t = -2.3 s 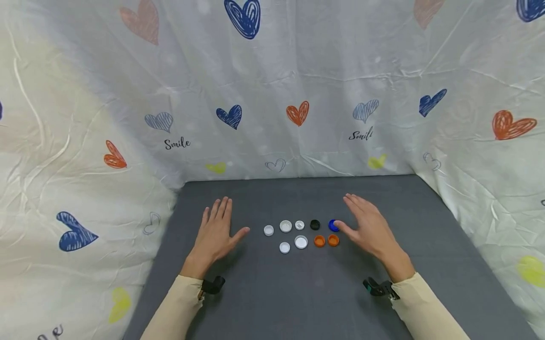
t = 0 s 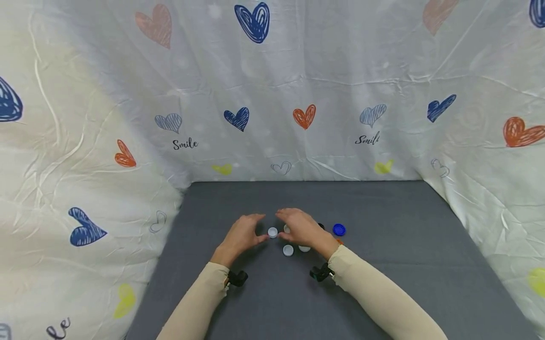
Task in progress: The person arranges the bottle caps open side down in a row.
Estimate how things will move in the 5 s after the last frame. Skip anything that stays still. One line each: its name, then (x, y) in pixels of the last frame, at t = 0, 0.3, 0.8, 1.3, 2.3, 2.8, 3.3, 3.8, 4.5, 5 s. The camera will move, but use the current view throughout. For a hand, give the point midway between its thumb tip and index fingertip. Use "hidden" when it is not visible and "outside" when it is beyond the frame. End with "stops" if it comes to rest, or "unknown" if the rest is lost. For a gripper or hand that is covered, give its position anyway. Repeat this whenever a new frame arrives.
small white bottle cap: (272, 232) (272, 232) (272, 232) (272, 231) (276, 225) (282, 230) (283, 237) (285, 234) (281, 234) (282, 240)
left hand: (265, 226) (265, 229) (267, 230) (269, 233) (273, 226) (279, 232) (280, 238) (279, 237) (277, 235) (279, 239)
right hand: (275, 225) (273, 227) (273, 231) (272, 234) (276, 225) (283, 230) (283, 237) (283, 237) (284, 235) (283, 241)

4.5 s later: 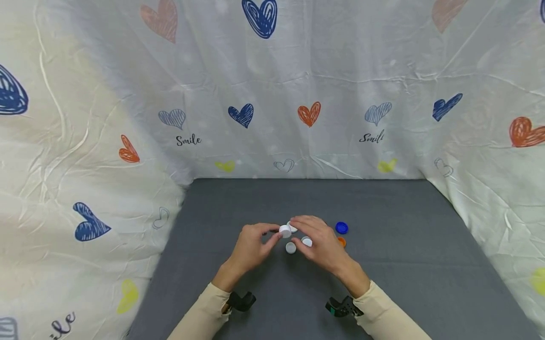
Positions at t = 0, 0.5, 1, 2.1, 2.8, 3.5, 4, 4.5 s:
small white bottle cap: (285, 231) (287, 237) (288, 239) (261, 272) (257, 283) stops
left hand: (281, 233) (283, 237) (284, 241) (257, 275) (254, 285) (252, 272) (265, 254) (279, 241)
right hand: (288, 233) (287, 238) (288, 242) (261, 274) (257, 285) (264, 271) (283, 249) (294, 238)

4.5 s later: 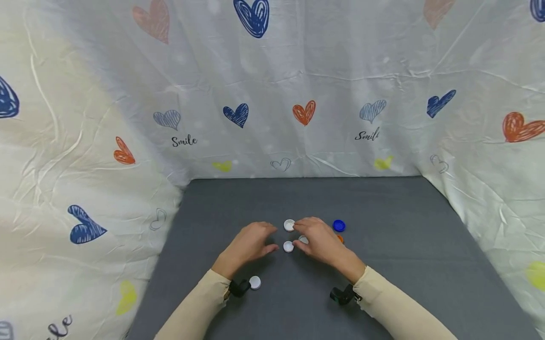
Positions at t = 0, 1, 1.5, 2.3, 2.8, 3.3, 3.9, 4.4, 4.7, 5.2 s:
white bottle cap with green logo: (288, 246) (288, 246) (288, 246) (287, 241) (286, 229) stops
left hand: (276, 240) (283, 245) (284, 248) (283, 242) (282, 231) stops
right hand: (291, 236) (291, 244) (289, 248) (288, 241) (287, 230) stops

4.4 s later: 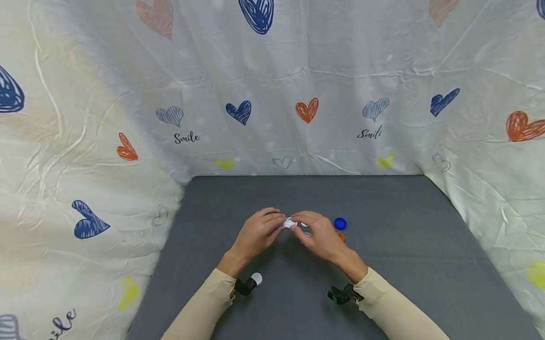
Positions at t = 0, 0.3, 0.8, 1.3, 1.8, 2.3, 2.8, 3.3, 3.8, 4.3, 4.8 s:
white bottle cap with green logo: (289, 224) (286, 222) (287, 225) (290, 224) (290, 231) (288, 257) (282, 277) (279, 283) stops
left hand: (284, 225) (281, 224) (283, 227) (285, 226) (286, 234) (285, 259) (278, 279) (274, 285) (274, 284) (276, 260) (286, 239)
right hand: (289, 225) (290, 224) (288, 225) (291, 226) (290, 234) (288, 260) (282, 279) (278, 284) (279, 284) (289, 267) (301, 243)

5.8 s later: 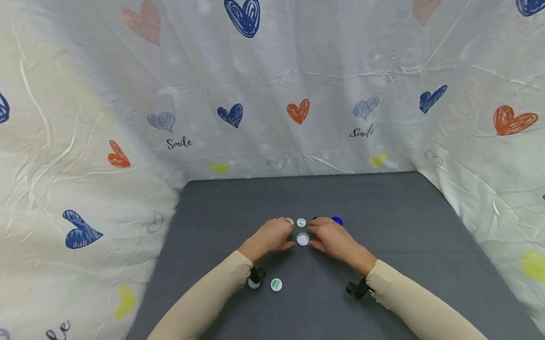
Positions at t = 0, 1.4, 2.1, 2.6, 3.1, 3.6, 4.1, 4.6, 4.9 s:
large white bottle cap: (302, 239) (302, 239) (300, 234) (295, 228) (291, 229) stops
left hand: (291, 241) (294, 243) (293, 236) (289, 229) (285, 231) stops
right hand: (306, 237) (306, 243) (303, 236) (297, 229) (292, 231) stops

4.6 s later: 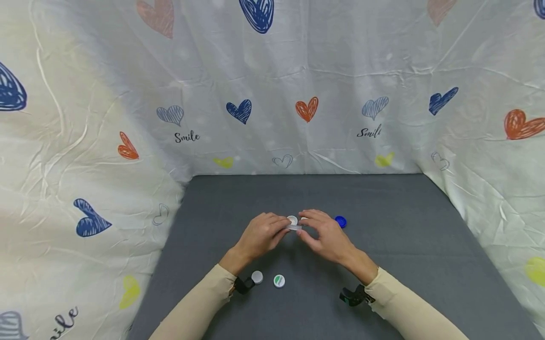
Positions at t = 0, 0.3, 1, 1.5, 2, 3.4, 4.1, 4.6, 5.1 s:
large white bottle cap: (295, 228) (293, 226) (294, 231) (295, 230) (302, 241) (308, 281) stops
left hand: (288, 228) (288, 228) (288, 231) (290, 232) (297, 243) (303, 282) (303, 271) (308, 238) (317, 232)
right hand: (296, 228) (298, 229) (295, 231) (297, 233) (302, 243) (307, 284) (310, 272) (325, 242) (331, 234)

